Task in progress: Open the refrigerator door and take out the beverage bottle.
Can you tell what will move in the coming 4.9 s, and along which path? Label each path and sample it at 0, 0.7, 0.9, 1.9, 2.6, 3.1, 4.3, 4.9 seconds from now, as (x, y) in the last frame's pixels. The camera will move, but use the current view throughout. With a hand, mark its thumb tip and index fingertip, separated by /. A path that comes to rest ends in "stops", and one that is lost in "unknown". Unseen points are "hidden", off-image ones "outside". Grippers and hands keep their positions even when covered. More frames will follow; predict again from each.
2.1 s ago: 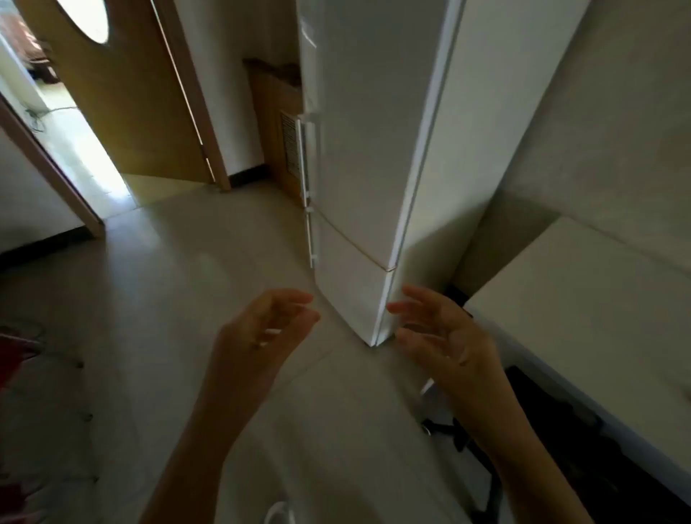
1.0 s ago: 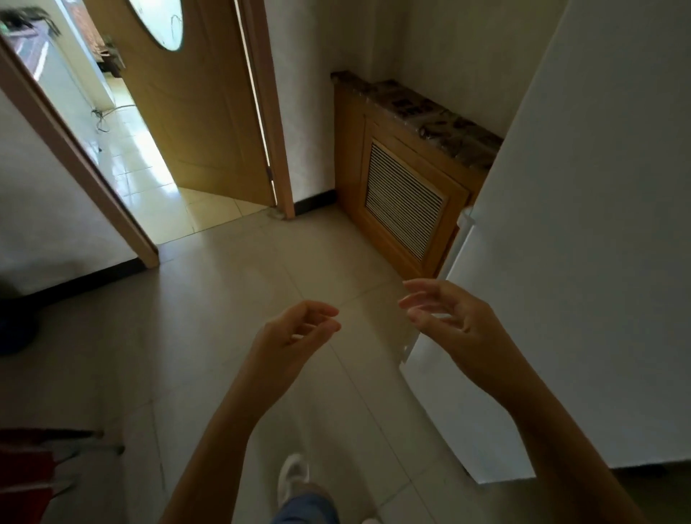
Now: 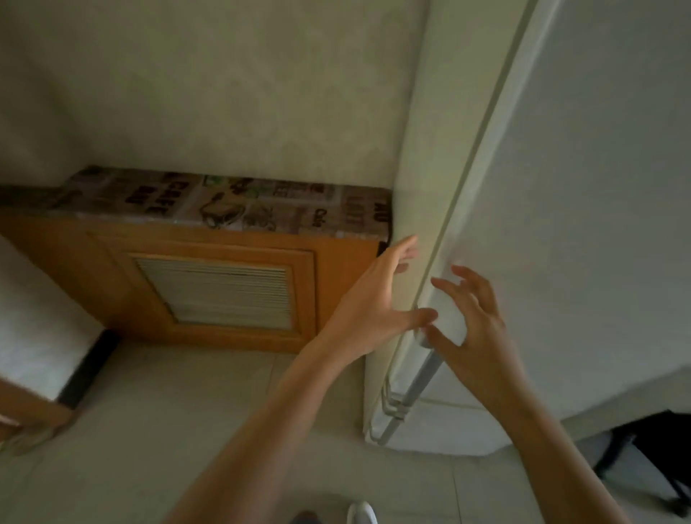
white upper refrigerator door: (567, 216) (609, 221) (610, 228) outside outside outside (542, 376) (542, 376)
clear bottle of dark red drink: hidden hidden hidden (605, 357) outside outside outside hidden
left hand: (445, 311)/(417, 232) (429, 239)/(462, 185) (428, 240)/(464, 184) (613, 490)/outside outside outside outside unknown
right hand: (419, 325)/(431, 278) (404, 300)/(444, 250) (410, 301)/(445, 252) (564, 495)/(611, 506) outside outside outside unknown

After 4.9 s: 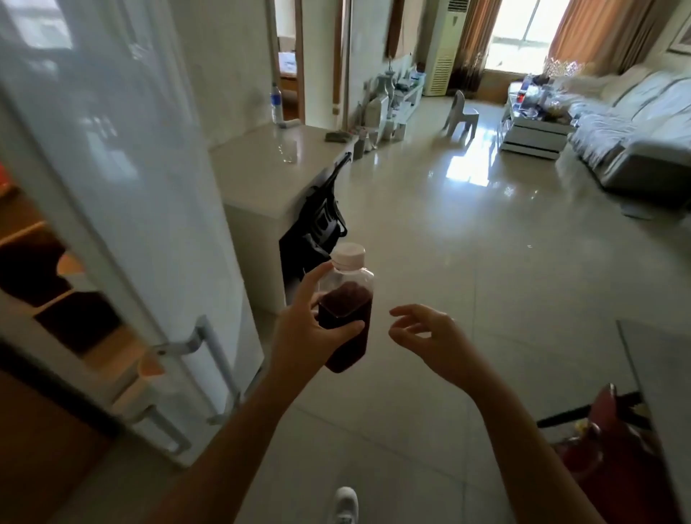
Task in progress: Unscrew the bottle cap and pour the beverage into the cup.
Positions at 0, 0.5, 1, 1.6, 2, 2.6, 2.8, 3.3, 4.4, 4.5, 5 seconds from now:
clear bottle of dark red drink: (345, 313) (375, 211) (366, 154) (332, 123) (319, 116) (314, 112) (311, 112) (309, 117) (308, 113) (307, 115) (303, 121)
white bottle cap: (348, 256) (379, 177) (366, 130) (332, 104) (321, 89) (313, 86) (310, 85) (313, 81) (310, 82) (309, 85) (302, 98)
left hand: (364, 324)/(339, 264) (386, 220)/(368, 186) (375, 160)/(360, 135) (342, 123)/(326, 109) (328, 113)/(312, 100) (321, 110)/(306, 97) (318, 111)/(304, 98) (313, 115)/(300, 105) (313, 112)/(302, 97) (313, 113)/(301, 100) (309, 121)/(296, 107)
right hand: (392, 330)/(388, 313) (415, 219)/(412, 213) (387, 152)/(382, 149) (339, 101)/(333, 96) (317, 88)/(313, 92) (309, 89)/(305, 92) (306, 90)/(302, 91) (311, 89)/(305, 89) (310, 87)/(294, 87) (308, 90)/(296, 93) (299, 105)/(296, 101)

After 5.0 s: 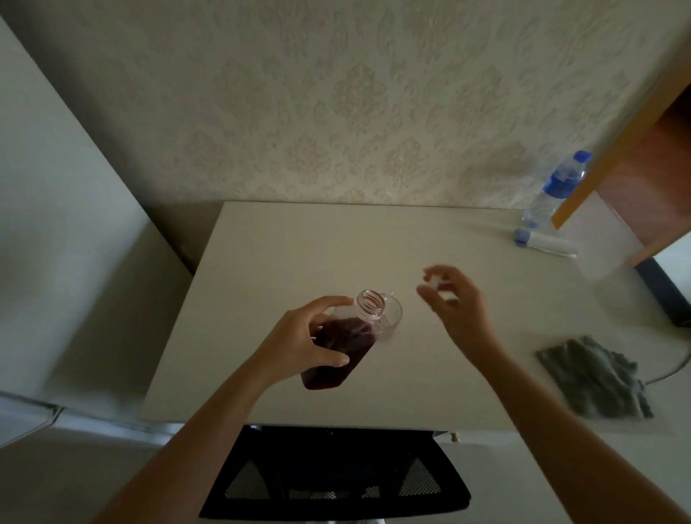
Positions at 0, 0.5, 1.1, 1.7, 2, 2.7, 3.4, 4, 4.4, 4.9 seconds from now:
clear bottle of dark red drink: (341, 344) (343, 338) (343, 332) (328, 321) (322, 291) (334, 267) (334, 264) (333, 265) (338, 273) (336, 289)
white bottle cap: (435, 284) (420, 343) stops
clear glass cup: (387, 314) (387, 314) (387, 314) (387, 307) (400, 279) (403, 269) (400, 270) (398, 276) (403, 277) (392, 286)
left hand: (348, 363)/(355, 302) (348, 355)/(353, 302) (348, 351)/(351, 299) (335, 339)/(336, 287) (332, 307)/(338, 249) (327, 281)/(361, 233) (326, 270)/(368, 236) (323, 265)/(367, 232) (338, 288)/(358, 234) (343, 305)/(331, 256)
right hand: (418, 288)/(422, 275) (409, 357)/(420, 333) (379, 340)/(406, 298) (371, 326)/(394, 293) (382, 303)/(410, 259) (383, 296)/(413, 241) (382, 298)/(409, 242) (378, 302)/(407, 249) (381, 294)/(413, 249) (370, 298)/(403, 265)

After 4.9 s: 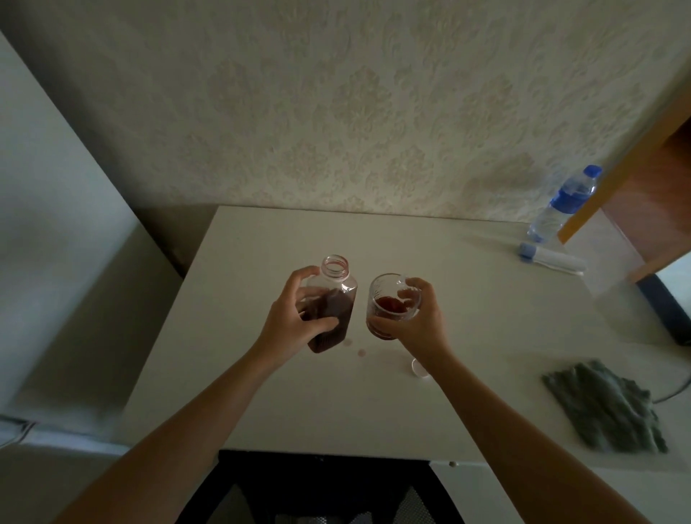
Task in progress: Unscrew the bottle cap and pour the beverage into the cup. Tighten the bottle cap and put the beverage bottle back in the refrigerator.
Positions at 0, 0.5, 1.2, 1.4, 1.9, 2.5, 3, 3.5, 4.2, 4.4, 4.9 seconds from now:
clear bottle of dark red drink: (330, 308) (318, 328) (329, 334) (343, 341) (357, 347) (378, 334) (368, 347) (367, 344) (365, 340) (365, 315) (313, 310)
white bottle cap: (419, 367) (419, 367) (418, 366) (418, 365) (441, 324) (405, 283) (408, 292) (412, 292) (407, 286) (402, 274) (335, 255)
clear glass cup: (392, 306) (384, 331) (392, 328) stops
left hand: (338, 326)/(326, 272) (325, 344)/(312, 298) (334, 352)/(325, 304) (346, 360)/(340, 312) (361, 366)/(356, 314) (386, 351)/(385, 285) (367, 361)/(382, 291) (369, 355)/(386, 286) (392, 344)/(387, 273) (393, 323)/(379, 261) (341, 325)/(317, 250)
right hand: (368, 319)/(404, 282) (362, 343)/(396, 312) (380, 360)/(418, 309) (404, 373)/(419, 336) (427, 318)/(432, 311) (404, 299)/(401, 263) (419, 303)/(393, 281) (412, 297)/(402, 276) (419, 268)/(404, 256) (415, 263)/(401, 245) (336, 273)/(341, 212)

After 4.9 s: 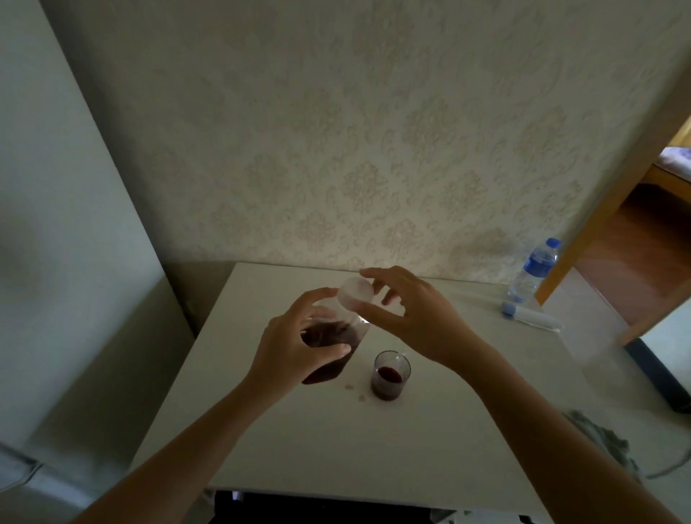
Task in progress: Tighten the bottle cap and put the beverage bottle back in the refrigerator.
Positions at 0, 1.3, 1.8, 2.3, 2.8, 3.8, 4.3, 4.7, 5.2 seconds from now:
clear bottle of dark red drink: (333, 338) hidden hidden hidden hidden outside outside outside outside
white bottle cap: (355, 293) hidden hidden hidden hidden outside outside outside outside

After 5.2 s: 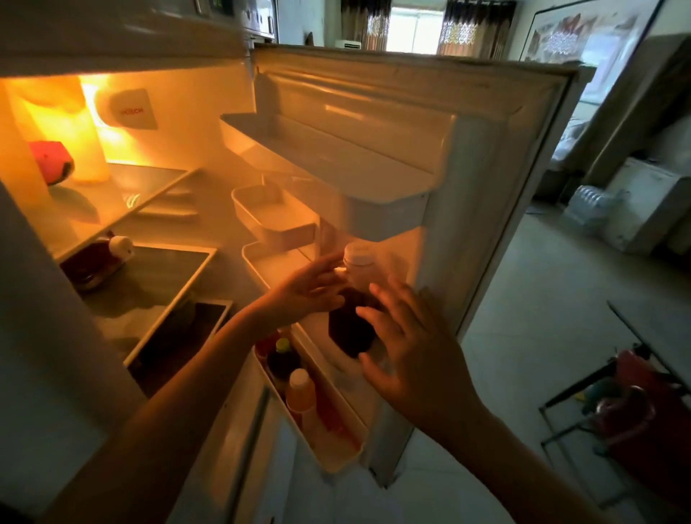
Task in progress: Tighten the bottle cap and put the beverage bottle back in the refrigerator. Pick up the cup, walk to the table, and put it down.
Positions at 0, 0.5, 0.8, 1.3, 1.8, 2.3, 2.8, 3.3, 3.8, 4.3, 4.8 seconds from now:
white upper refrigerator door: (399, 238) (382, 241) (368, 256) (343, 275) (257, 291) (225, 277) (197, 278) stops
clear bottle of dark red drink: (354, 308) (360, 324) (360, 324) (360, 324) hidden hidden hidden hidden hidden hidden hidden
left hand: (342, 307)/(353, 257) (352, 285)/(337, 261) (518, 323)/(466, 235) (479, 294)/(417, 235) (296, 290)/(222, 207) (120, 290)/(0, 210) (94, 292)/outside (402, 326)/(365, 260) (409, 274)/(388, 230) (400, 218)/(385, 190) (379, 190)/(361, 173)
right hand: (362, 353)/(363, 308) (386, 354)/(378, 296) (499, 333)/(498, 263) (481, 362)/(517, 239) (278, 492)/(306, 367) (175, 454)/(193, 367) (191, 443)/(190, 359) (447, 336)/(436, 276) (471, 270)/(466, 217) (446, 209)/(442, 177) (408, 172)/(398, 153)

